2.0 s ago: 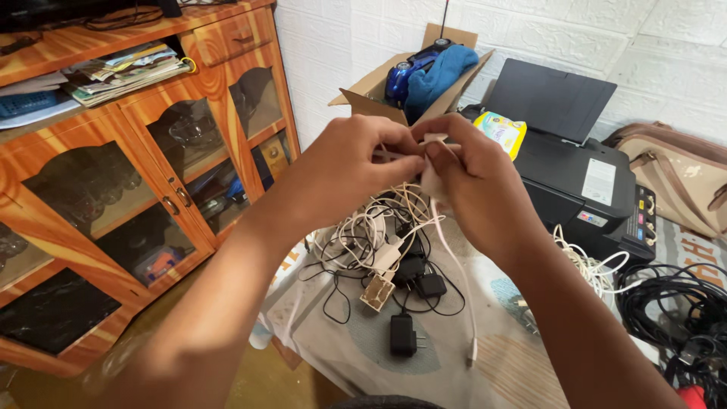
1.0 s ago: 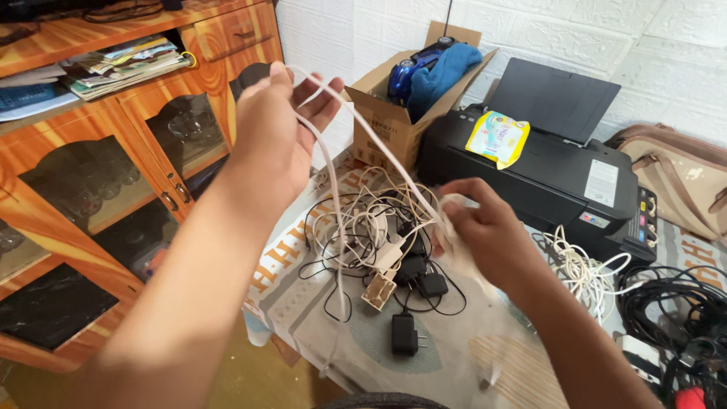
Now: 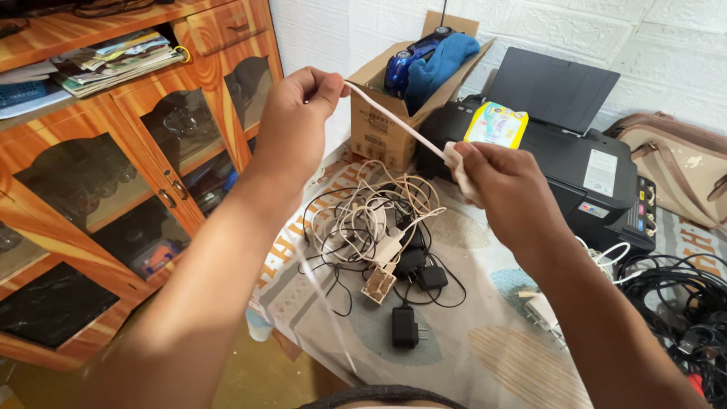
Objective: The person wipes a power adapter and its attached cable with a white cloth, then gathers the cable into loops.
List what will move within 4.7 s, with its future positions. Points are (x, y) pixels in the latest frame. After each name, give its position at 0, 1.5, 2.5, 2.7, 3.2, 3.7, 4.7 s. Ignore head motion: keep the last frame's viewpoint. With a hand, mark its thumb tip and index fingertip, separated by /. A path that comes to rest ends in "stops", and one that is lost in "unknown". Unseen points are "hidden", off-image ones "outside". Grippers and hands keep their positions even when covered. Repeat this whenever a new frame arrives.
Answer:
white USB cable: (394, 118) (445, 156) (446, 211) (414, 188) (407, 183) (394, 199) (379, 185)
white wiping cloth: (459, 170) (504, 133) (451, 179) (423, 215) (432, 236) (456, 230) (417, 236)
left hand: (344, 73)/(357, 94) (396, 134)/(391, 167) (406, 204)/(399, 226) (413, 187)/(412, 193) (395, 176)/(390, 187) (335, 199)/(344, 219) (342, 155)/(352, 189)
right hand: (462, 146)/(447, 170) (513, 85)/(499, 90) (454, 155)/(454, 156) (416, 164)/(419, 185) (405, 190)/(419, 201) (447, 202)/(423, 192) (402, 199)/(403, 193)

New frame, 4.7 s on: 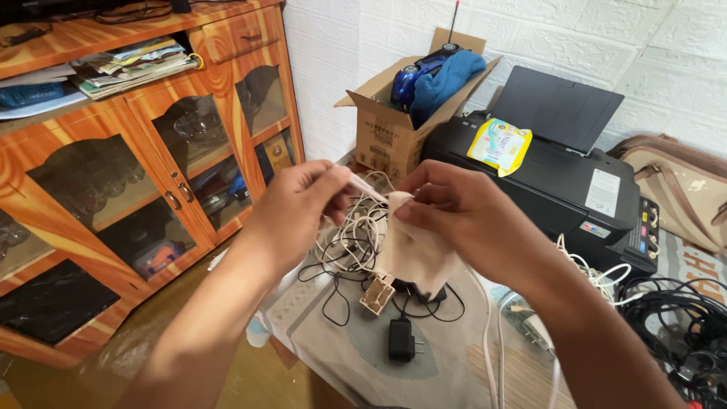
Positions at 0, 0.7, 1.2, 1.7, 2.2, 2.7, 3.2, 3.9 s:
white USB cable: (381, 197) (379, 181) (379, 197) (391, 197) (402, 192) (414, 184) (424, 178) (373, 142)
white wiping cloth: (416, 248) (387, 237) (449, 257) (433, 236) (481, 239) (470, 235) (462, 225) (476, 255)
left hand: (345, 165)/(353, 198) (367, 178)/(382, 192) (228, 151)/(245, 165) (355, 162)/(373, 173) (336, 187)/(328, 186) (375, 164)/(373, 179) (412, 161)/(375, 115) (287, 114)/(301, 127)
right hand: (402, 211)/(404, 205) (380, 190)/(379, 182) (439, 223)/(445, 219) (421, 200)/(426, 196) (472, 201)/(474, 197) (463, 202)/(465, 198) (457, 185)/(461, 176) (483, 230)/(482, 227)

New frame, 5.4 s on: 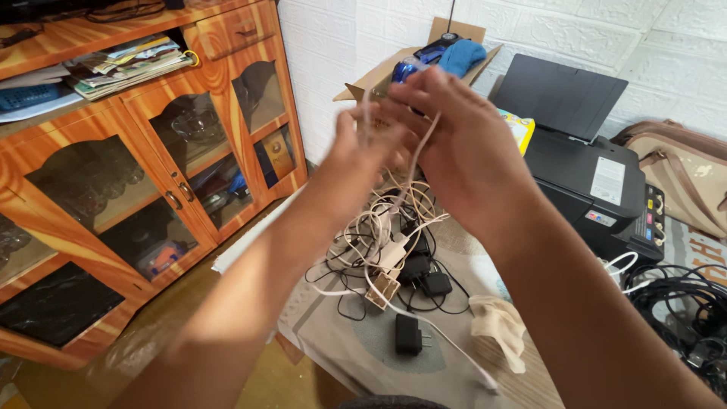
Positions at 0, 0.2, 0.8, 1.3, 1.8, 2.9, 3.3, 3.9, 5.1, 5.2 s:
white USB cable: (415, 159) (420, 149) (449, 169) (382, 143) (363, 180) (396, 218) (403, 215) (407, 212) (411, 175) (411, 172)
left hand: (398, 123)/(381, 115) (418, 167)/(431, 192) (406, 183)/(391, 218) (339, 141)/(349, 158) (319, 148)/(335, 157) (377, 204)/(385, 206) (412, 220)/(422, 221) (404, 228)/(414, 237) (340, 188)/(336, 205) (335, 185)/(334, 203)
right hand: (434, 72)/(411, 87) (488, 58)/(465, 62) (627, 114)/(611, 114) (495, 174)/(488, 187) (379, 230)/(372, 238) (433, 183)/(428, 196) (416, 189)/(409, 197) (424, 177)/(417, 194) (453, 152)/(482, 191) (460, 159)/(496, 199)

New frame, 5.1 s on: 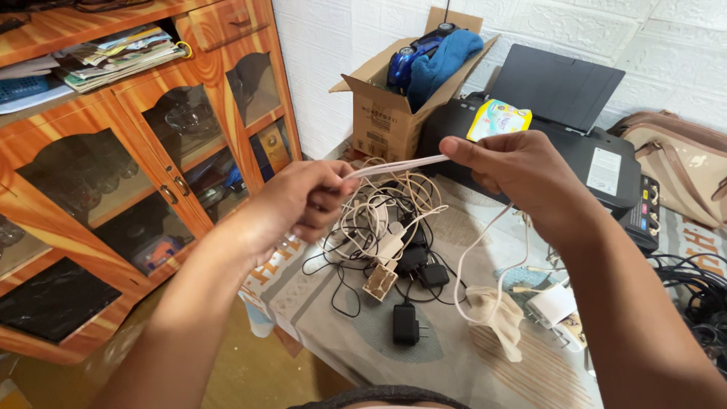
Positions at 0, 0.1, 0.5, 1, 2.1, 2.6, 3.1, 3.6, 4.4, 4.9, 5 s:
white USB cable: (409, 165) (409, 162) (414, 174) (425, 227) (427, 220) (349, 170) (349, 175) (370, 179) (373, 187) (383, 189) (385, 196)
left hand: (338, 178)/(334, 195) (333, 176)/(332, 193) (355, 215)/(360, 235) (387, 270)/(392, 271) (420, 210)/(417, 242) (308, 152)/(325, 171) (300, 151)/(304, 159) (328, 147)/(346, 165) (371, 173)/(377, 201) (367, 139)/(387, 166) (365, 146)/(389, 163)
right hand: (451, 142)/(481, 181) (458, 149)/(495, 189) (491, 108)/(476, 115) (484, 91)/(494, 135) (534, 123)/(517, 160) (444, 151)/(433, 178) (411, 167)/(397, 199) (422, 173)/(439, 131) (395, 193)/(392, 176) (353, 224)/(377, 152) (347, 239)/(372, 158)

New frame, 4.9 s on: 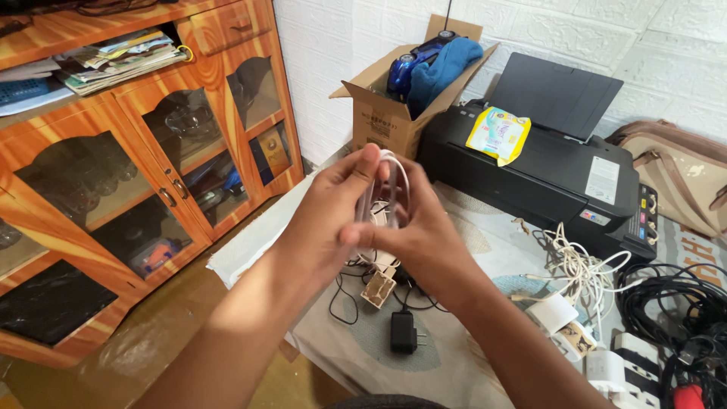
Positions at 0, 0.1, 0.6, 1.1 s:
white USB cable: (381, 199) (382, 206) (397, 230) (410, 216)
left hand: (364, 149)/(384, 176) (363, 156)/(387, 173) (390, 176)/(391, 200) (384, 156)/(419, 182)
right hand: (349, 235)/(375, 161) (343, 249)/(370, 167) (377, 210)/(363, 231) (395, 179)/(397, 208)

